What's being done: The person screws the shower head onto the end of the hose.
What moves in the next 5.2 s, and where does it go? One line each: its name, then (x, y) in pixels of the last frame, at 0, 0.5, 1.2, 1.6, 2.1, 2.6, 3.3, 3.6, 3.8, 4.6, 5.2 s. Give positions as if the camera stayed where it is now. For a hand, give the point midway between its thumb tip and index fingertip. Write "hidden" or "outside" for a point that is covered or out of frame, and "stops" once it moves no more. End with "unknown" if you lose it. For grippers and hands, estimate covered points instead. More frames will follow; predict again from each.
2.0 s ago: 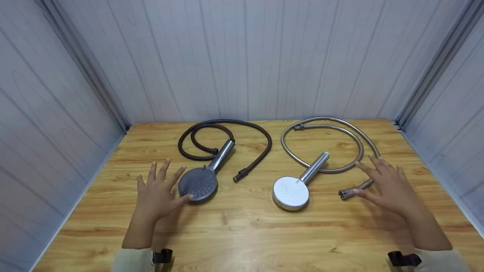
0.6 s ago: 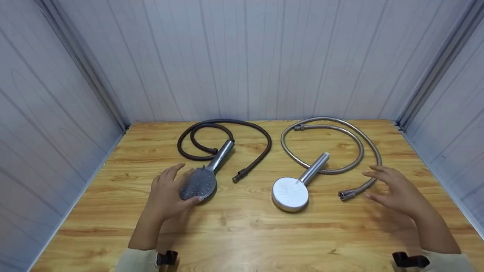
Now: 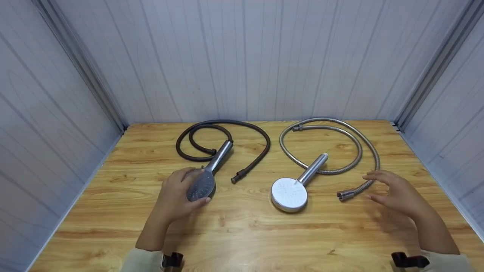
left hand: (205, 183) (214, 185) (229, 190) (237, 190) (245, 190) (255, 192) (269, 194) (274, 195) (276, 195) (280, 196) (282, 194)
right hand: (363, 186) (361, 187) (359, 189) (357, 187) (356, 186) (354, 187) (351, 187) (349, 188) stops

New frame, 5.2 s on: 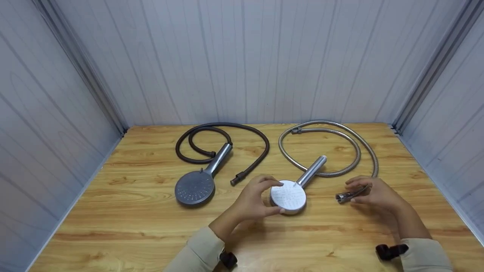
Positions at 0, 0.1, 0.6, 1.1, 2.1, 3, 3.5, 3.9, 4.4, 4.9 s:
left hand: (281, 196) (281, 196) (284, 196) (287, 194) (295, 194) (300, 190) (303, 190) (306, 189) (303, 189) (297, 190)

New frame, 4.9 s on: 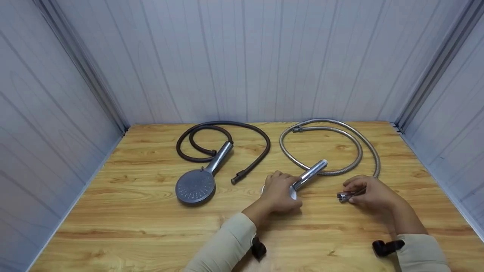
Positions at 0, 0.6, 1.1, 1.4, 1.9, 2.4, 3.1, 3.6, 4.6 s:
chrome shower head with white face: (292, 187) (289, 187) (286, 187) (286, 188) (285, 187) (284, 187) (284, 187) (282, 185) (278, 187)
left hand: (298, 188) (297, 187) (296, 186) (297, 182) (298, 181) (298, 181) (299, 180) (298, 178) (293, 182)
right hand: (343, 194) (344, 195) (344, 194) (343, 194) (341, 195) (341, 194) (340, 189) (341, 185) (339, 175)

